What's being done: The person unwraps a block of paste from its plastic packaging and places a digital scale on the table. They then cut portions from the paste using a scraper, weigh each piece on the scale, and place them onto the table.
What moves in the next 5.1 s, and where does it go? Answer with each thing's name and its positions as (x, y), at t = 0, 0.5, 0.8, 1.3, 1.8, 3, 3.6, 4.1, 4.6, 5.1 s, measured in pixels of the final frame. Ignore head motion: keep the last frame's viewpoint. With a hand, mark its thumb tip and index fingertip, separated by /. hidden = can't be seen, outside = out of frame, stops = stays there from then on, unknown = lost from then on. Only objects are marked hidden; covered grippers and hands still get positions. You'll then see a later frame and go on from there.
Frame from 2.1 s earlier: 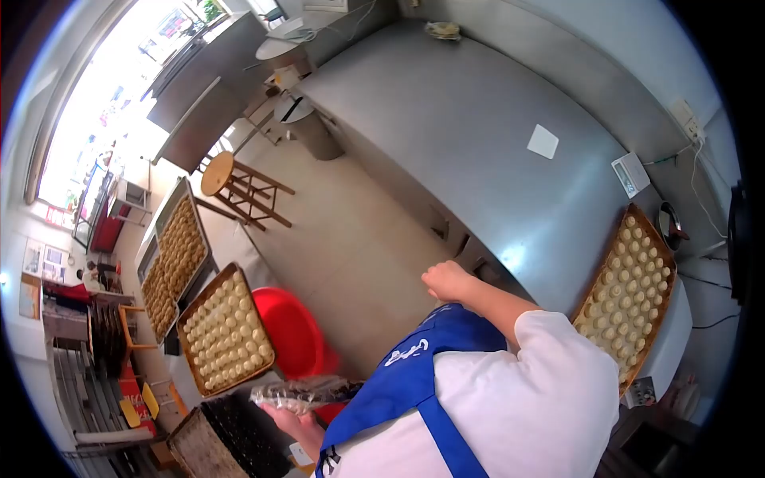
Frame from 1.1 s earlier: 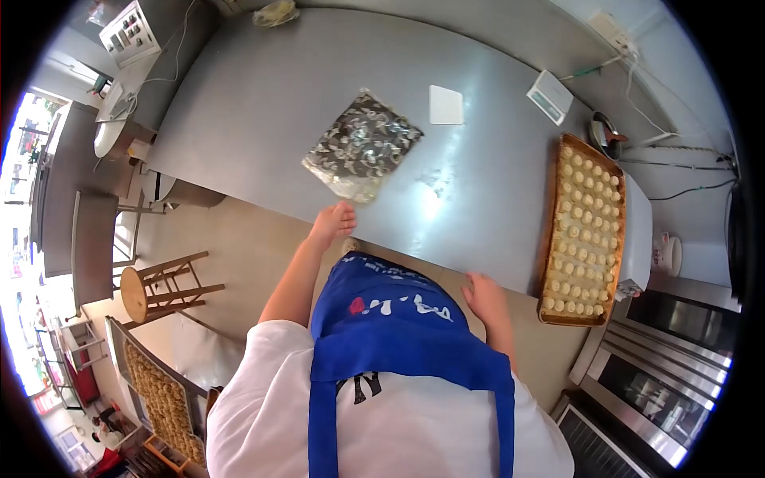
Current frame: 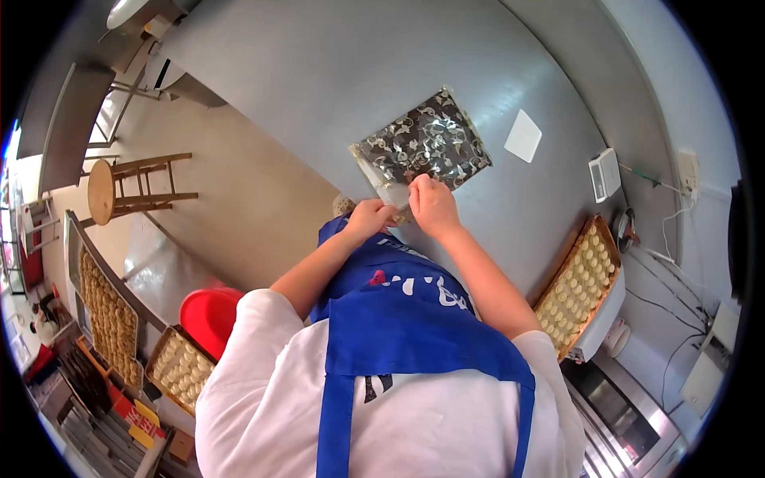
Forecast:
dark brown paste slab: hidden hidden hidden hidden hidden (407, 186) (407, 186) (407, 186) (410, 183) (427, 182)
left hand: (393, 205)/(394, 215) (388, 195)/(381, 204) (388, 196)/(381, 202) (382, 200)/(374, 206) (384, 195)/(378, 201) (363, 197)/(359, 200) (359, 176)/(356, 183) (346, 173)/(343, 179) (368, 176)/(370, 171) (388, 164)/(367, 153)
right hand: (413, 190)/(415, 186) (404, 178)/(407, 170) (407, 177)/(410, 167) (423, 172)/(424, 165) (401, 198)/(412, 186) (427, 161)/(447, 168) (370, 180)/(364, 165) (370, 166)/(385, 164) (477, 123)/(483, 122) (515, 128)/(546, 131)

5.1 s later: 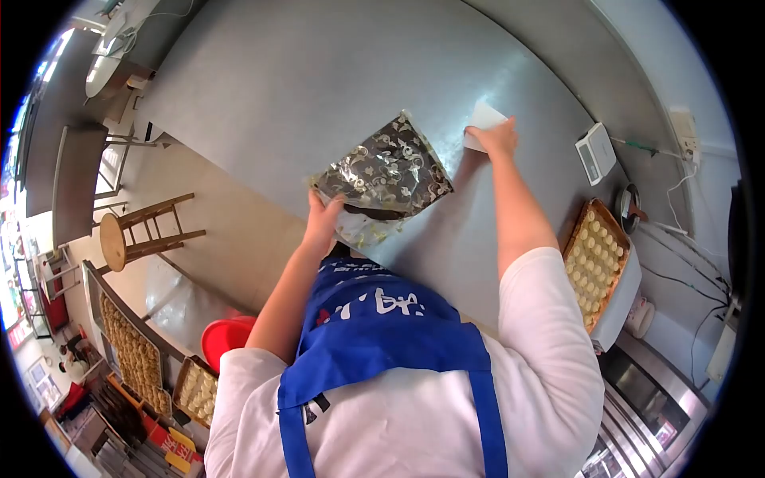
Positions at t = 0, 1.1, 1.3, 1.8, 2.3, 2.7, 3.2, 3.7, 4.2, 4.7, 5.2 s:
patterned plastic paste package: (382, 177) (386, 161) (386, 166) (382, 171) (383, 171) (388, 180) stops
dark brown paste slab: (373, 210) (356, 204) (357, 205) stops
white plastic scraper: (484, 123) (350, 153) (352, 147) (394, 189) (390, 184) (508, 221) (551, 241) stops
white digital scale: (595, 153) (595, 153) (595, 153) (595, 153) (595, 153) (595, 153) (592, 146) (519, 130) (480, 128) stops
left hand: (336, 198)/(321, 188) (353, 225)/(347, 179) (353, 232)/(346, 179) (359, 231)/(358, 180) (352, 231)/(345, 185) (357, 231)/(356, 184) (350, 272)/(336, 233) (351, 262)/(345, 225) (297, 265)/(290, 232) (300, 212)/(290, 177) (355, 169)/(352, 161)
right hand: (472, 129)/(509, 124) (357, 161)/(360, 157) (355, 152)/(362, 151) (400, 199)/(407, 199) (396, 195)/(403, 196) (530, 205)/(541, 203) (598, 154)/(602, 169) (520, 143)/(541, 151) (479, 158)/(504, 156) (475, 159)/(499, 157) (430, 214)/(439, 204)

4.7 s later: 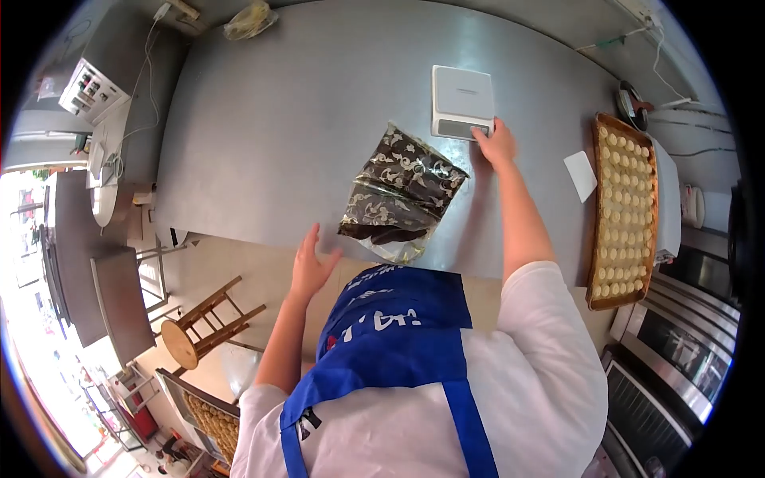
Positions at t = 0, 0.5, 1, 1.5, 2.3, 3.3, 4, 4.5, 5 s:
patterned plastic paste package: (402, 191) (407, 194) (489, 198) (550, 171) (541, 172) stops
dark brown paste slab: (388, 229) (393, 227) (485, 242) (537, 211) (536, 209) (536, 209) (536, 209) (542, 208) (537, 202)
white plastic scraper: (580, 174) (580, 174) (580, 174) (580, 174) (580, 174) (581, 175) (584, 175) (600, 219) (574, 224)
white digital scale: (463, 103) (460, 103) (460, 103) (457, 104) (447, 132) (437, 135) stops
left hand: (338, 251)/(316, 224) (370, 192)/(366, 187) (481, 222)/(469, 208) (493, 115)/(487, 89) (473, 153)/(454, 112) (416, 279)/(406, 256) (423, 272)/(414, 251) (546, 246)/(564, 222) (532, 229)/(543, 179)
right hand: (473, 132)/(494, 119) (456, 202)/(462, 189) (527, 225)/(536, 201) (584, 205)/(594, 192) (565, 239)/(585, 225) (576, 188)/(581, 181) (578, 186)/(581, 188) (602, 238)/(605, 234) (575, 240)/(577, 232)

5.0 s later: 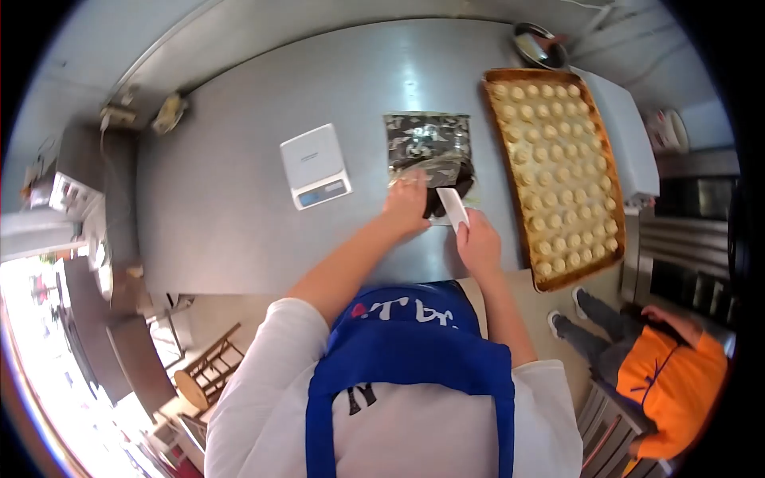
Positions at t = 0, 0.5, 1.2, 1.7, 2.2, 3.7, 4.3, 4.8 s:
dark brown paste slab: (440, 194) (443, 182) (402, 217) (344, 235) (318, 235) (274, 234) stops
white plastic scraper: (453, 208) (469, 211) (505, 207) (443, 203) (293, 250) (280, 248) (310, 239) (316, 239)
small dark paste portion: hidden hidden hidden hidden hidden (288, 251) (278, 198) (288, 171)
left hand: (425, 225)/(419, 172) (420, 220)/(419, 164) (361, 220)/(370, 221) (320, 263)/(328, 221) (302, 266)/(295, 244) (289, 254)/(278, 244) (276, 208)/(270, 195) (291, 238)/(290, 223)
right hand: (462, 225)/(463, 216) (482, 219)/(483, 210) (513, 214)/(511, 206) (450, 218)/(452, 210) (303, 262)/(303, 256) (288, 262)/(285, 247) (312, 245)/(321, 237) (318, 247)/(326, 236)

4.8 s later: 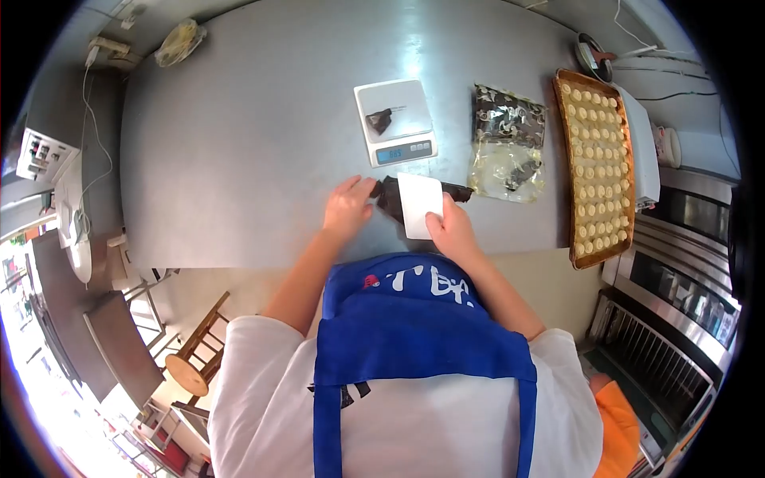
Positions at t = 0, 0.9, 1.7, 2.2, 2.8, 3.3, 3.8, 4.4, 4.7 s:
white plastic scraper: (421, 204) (376, 213) (385, 207) (354, 217) (419, 204) (407, 206) (420, 215) (370, 217) (397, 212)
small dark paste portion: (379, 121) (379, 121) (350, 195) (350, 218) (376, 122) stops
tiny dark paste scrap: (375, 189) (357, 211) (365, 203) (365, 203) (365, 203) (369, 202) stops
left hand: (370, 200)/(375, 182) (365, 214)/(360, 203) (359, 207)/(351, 189) (348, 226)/(344, 212) (381, 131)/(372, 117) (363, 212)/(374, 194) (373, 216)/(370, 192) (362, 216)/(357, 211) (359, 162)/(354, 153)
right hand: (430, 214)/(434, 203) (390, 225)/(390, 211) (401, 221)/(400, 204) (372, 234)/(369, 224) (429, 216)/(433, 204) (421, 219)/(422, 201) (433, 229)/(434, 212) (384, 235)/(387, 224) (409, 225)/(412, 212)

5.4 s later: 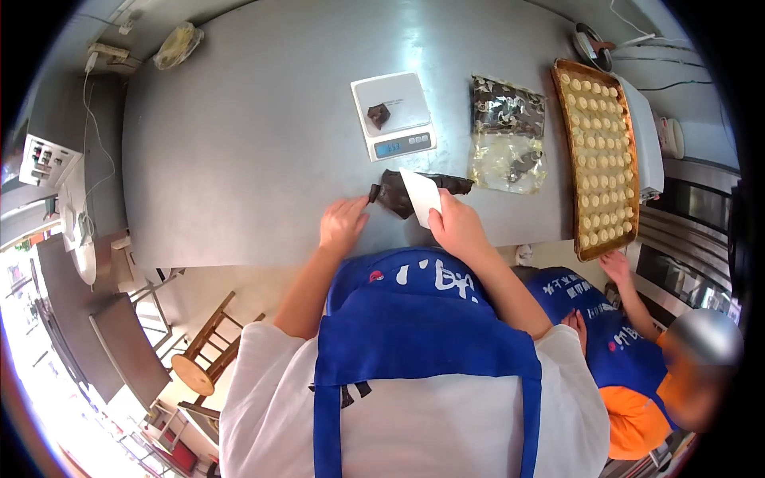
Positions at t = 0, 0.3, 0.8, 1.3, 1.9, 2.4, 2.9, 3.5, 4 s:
white plastic scraper: (422, 196) (417, 202) (430, 200) (455, 198) (416, 203) (399, 203) (391, 199) (375, 192) (442, 190)
small dark paste portion: (378, 115) (378, 115) (378, 115) (352, 128) (309, 189) stops
small dark paste portion: hidden hidden hidden hidden hidden hidden hidden (370, 197) (391, 110)
left hand: (368, 216)/(366, 198) (370, 205)/(367, 189) (370, 185)/(366, 170) (353, 120)/(358, 113) (325, 190)/(311, 173) (380, 216)/(374, 191) (380, 210)/(375, 184) (374, 204)/(370, 195) (385, 118)/(387, 90)
right hand: (434, 211)/(437, 195) (429, 218)/(431, 202) (440, 215)/(443, 200) (462, 214)/(468, 199) (430, 217)/(430, 202) (420, 221)/(417, 206) (397, 219)/(403, 200) (381, 217)/(388, 204) (451, 200)/(456, 189)

